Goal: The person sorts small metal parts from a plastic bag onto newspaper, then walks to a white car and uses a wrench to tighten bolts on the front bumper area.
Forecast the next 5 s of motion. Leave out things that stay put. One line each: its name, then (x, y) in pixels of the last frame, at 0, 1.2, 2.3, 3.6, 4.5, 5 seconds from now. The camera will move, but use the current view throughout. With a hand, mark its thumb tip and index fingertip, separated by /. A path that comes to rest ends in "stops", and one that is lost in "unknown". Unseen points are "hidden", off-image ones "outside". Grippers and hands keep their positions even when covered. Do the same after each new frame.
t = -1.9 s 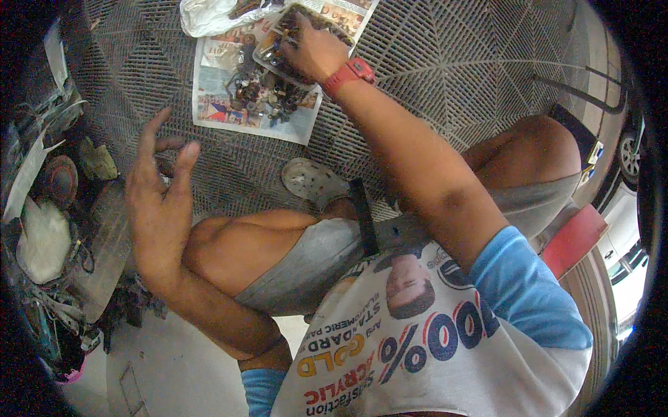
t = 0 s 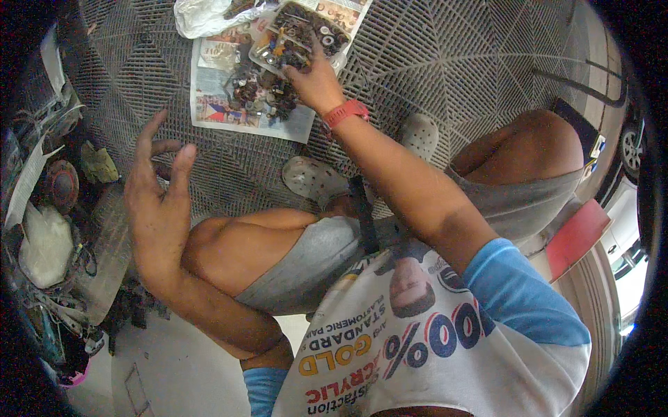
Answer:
small dark metal part: hidden hidden hidden hidden (314, 96) (574, 291)
left hand: (189, 146)/(162, 116) (190, 145)/(162, 116) (189, 150)/(162, 118) (192, 157)/(164, 127) (256, 116)/(240, 81) (417, 335)/(424, 299)
right hand: (287, 72)/(314, 39) (295, 74)/(323, 46) (299, 59)/(315, 43) (260, 18)/(249, 3) (311, 117)/(316, 90) (567, 305)/(573, 283)

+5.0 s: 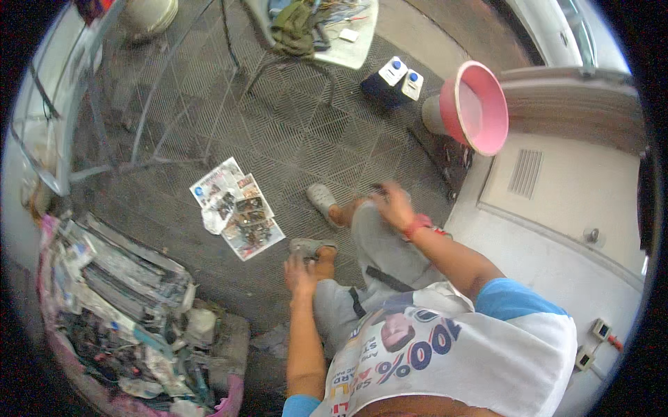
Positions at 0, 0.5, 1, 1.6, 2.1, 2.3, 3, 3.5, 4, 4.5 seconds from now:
small dark metal part: (377, 189) hidden hidden hidden hidden hidden outside hidden hidden hidden
left hand: (310, 263)/(298, 252) (277, 266)/(267, 272) (336, 21)/(322, 21) outside outside outside outside unknown
right hand: (373, 200)/(376, 186) (434, 249)/(433, 251) (462, 145)/(457, 143) (455, 110)/(451, 115) (474, 1)/(469, 4) outside outside outside unknown

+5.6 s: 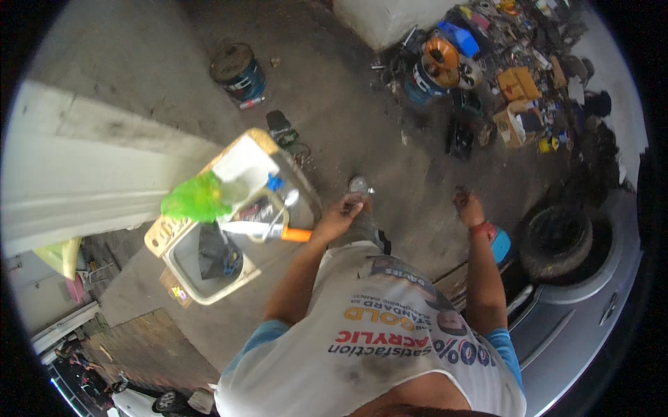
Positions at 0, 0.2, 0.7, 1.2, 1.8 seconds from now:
left hand: (360, 206)/(357, 197) (366, 155)/(361, 151) (302, 78)/(301, 81) (260, 16)/(258, 20) outside
right hand: (456, 201)/(459, 191) (453, 189)/(455, 181) (438, 124)/(440, 123) outside outside

